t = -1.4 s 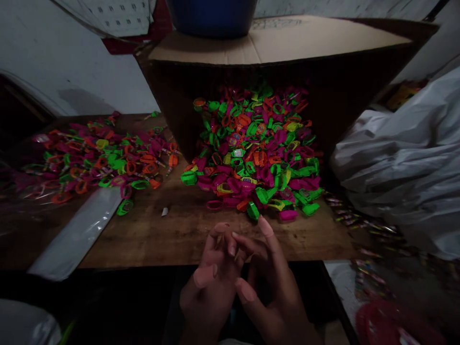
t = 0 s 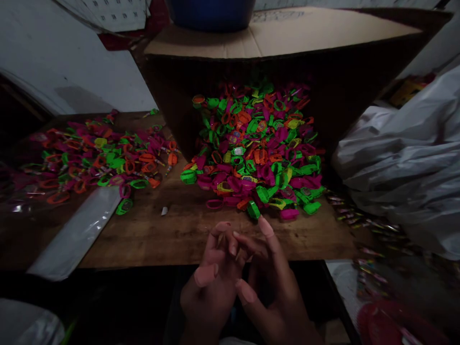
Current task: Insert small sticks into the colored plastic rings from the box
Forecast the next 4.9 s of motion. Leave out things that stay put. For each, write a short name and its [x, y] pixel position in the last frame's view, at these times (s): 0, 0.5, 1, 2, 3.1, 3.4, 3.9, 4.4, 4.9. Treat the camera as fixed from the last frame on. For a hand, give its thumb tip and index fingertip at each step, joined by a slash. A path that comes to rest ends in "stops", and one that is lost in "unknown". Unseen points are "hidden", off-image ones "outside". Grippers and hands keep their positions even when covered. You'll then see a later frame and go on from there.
left hand: [207, 271]/[224, 228] [206, 268]/[224, 226] [208, 267]/[225, 226] [215, 278]/[233, 232] [208, 281]/[228, 232] [208, 280]/[228, 232] [216, 280]/[232, 234] stops
right hand: [239, 281]/[264, 223] [239, 280]/[264, 222] [239, 277]/[264, 221] [247, 289]/[275, 229] [242, 290]/[271, 228] [242, 290]/[270, 229] [248, 287]/[275, 226] [249, 282]/[275, 224] [248, 286]/[274, 225]

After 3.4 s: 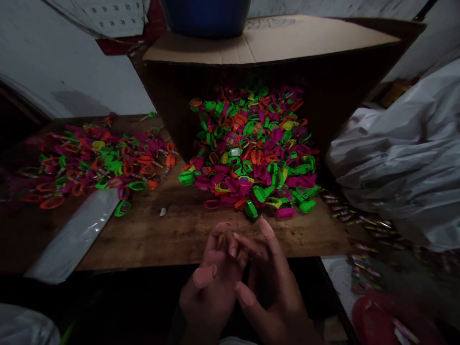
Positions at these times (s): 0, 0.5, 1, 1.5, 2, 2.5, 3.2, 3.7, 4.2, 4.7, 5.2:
left hand: [205, 272]/[224, 229] [213, 272]/[228, 230] [216, 270]/[231, 229] [216, 271]/[230, 229] [213, 270]/[228, 228] [211, 270]/[227, 229] [207, 264]/[224, 230] [204, 258]/[211, 226] [204, 264]/[214, 227] [203, 268]/[218, 232] [205, 260]/[212, 230]
right hand: [238, 283]/[264, 224] [244, 280]/[270, 222] [245, 275]/[269, 220] [245, 279]/[268, 221] [243, 279]/[267, 222] [242, 281]/[267, 222] [241, 289]/[264, 226] [239, 288]/[257, 231] [243, 275]/[258, 223] [306, 237]/[322, 199] [231, 293]/[250, 235]

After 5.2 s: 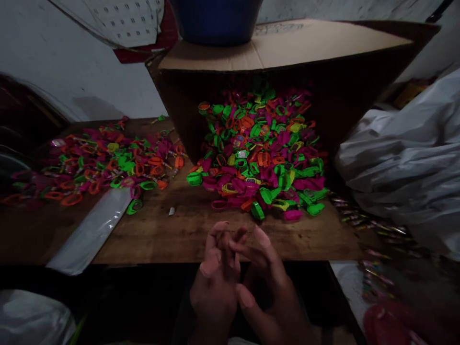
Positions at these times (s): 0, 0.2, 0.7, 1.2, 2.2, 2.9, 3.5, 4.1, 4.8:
left hand: [214, 256]/[221, 228] [218, 257]/[224, 227] [220, 255]/[222, 228] [223, 257]/[225, 227] [231, 257]/[237, 227] [243, 265]/[258, 285] [247, 270]/[264, 262] [246, 212]/[251, 207] [243, 206]/[241, 204]
right hand: [239, 290]/[258, 234] [244, 282]/[262, 230] [244, 280]/[260, 230] [247, 276]/[262, 227] [258, 267]/[271, 222] [284, 267]/[289, 219] [261, 271]/[266, 229] [330, 239]/[332, 220] [337, 203]/[332, 204]

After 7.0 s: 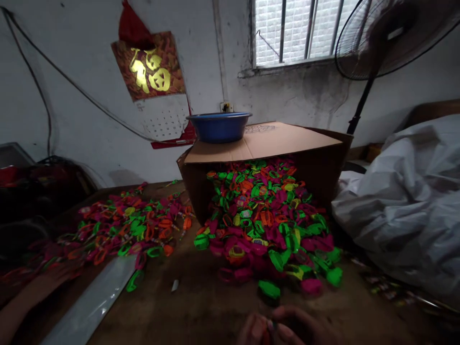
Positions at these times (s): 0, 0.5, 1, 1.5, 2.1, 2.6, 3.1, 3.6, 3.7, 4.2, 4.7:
orange plastic ring: hidden outside [264, 342] outside [159, 245] hidden hidden hidden hidden hidden hidden
small wrapped stick: [296, 309] [281, 336] [281, 339] [274, 341] hidden hidden hidden hidden hidden hidden hidden

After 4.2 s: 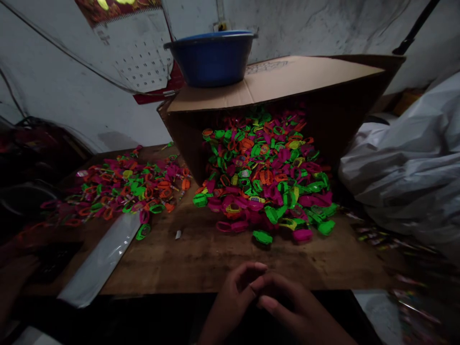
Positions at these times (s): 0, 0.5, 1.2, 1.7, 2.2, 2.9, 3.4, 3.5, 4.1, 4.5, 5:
green plastic ring: [262, 238] [262, 238] [262, 238] [262, 238] [262, 238] [268, 242] [262, 244] [256, 242] [261, 249] [264, 254] [272, 263]
small wrapped stick: hidden hidden hidden hidden hidden hidden hidden hidden [277, 249] [277, 254] [287, 255]
left hand: [264, 282]/[265, 270] [265, 281]/[266, 266] [266, 283]/[268, 267] [268, 284]/[268, 267] [258, 248]/[257, 237] [272, 242]/[270, 234] [264, 252]/[263, 229] [261, 250]/[258, 229] [258, 253]/[254, 235] [263, 259]/[253, 242] [279, 276]/[270, 241]
right hand: [260, 298]/[250, 292] [262, 296]/[253, 293] [262, 295]/[254, 292] [263, 295]/[256, 294] [324, 296]/[310, 273] [353, 221]/[345, 224] [347, 214]/[340, 219] [346, 215]/[341, 217] [275, 254]/[271, 246] [277, 262]/[274, 252] [287, 261]/[283, 252]

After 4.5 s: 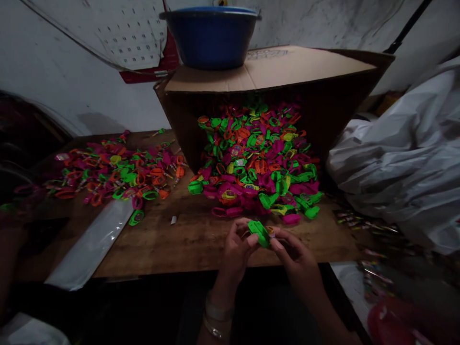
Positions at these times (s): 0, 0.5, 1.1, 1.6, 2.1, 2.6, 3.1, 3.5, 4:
green plastic ring: [259, 233] [265, 241] [265, 255] [254, 253] [254, 249] [249, 244] hidden hidden hidden
small wrapped stick: [271, 232] [278, 234] [271, 241] [271, 240] [269, 244] [263, 244] hidden hidden hidden
left hand: [258, 237]/[249, 223] [271, 251]/[264, 223] [274, 271]/[274, 242] [263, 244]/[261, 243] [253, 231]/[260, 243] [261, 241]/[258, 248] [146, 205]/[167, 199] [245, 254]/[250, 241] [249, 229]/[259, 209]
right hand: [271, 239]/[268, 231] [279, 238]/[275, 232] [277, 245]/[268, 237] [279, 245]/[278, 239] [278, 244]/[272, 238] [273, 245]/[265, 242] [270, 252]/[266, 235] [266, 254]/[258, 248] [261, 237]/[258, 215]

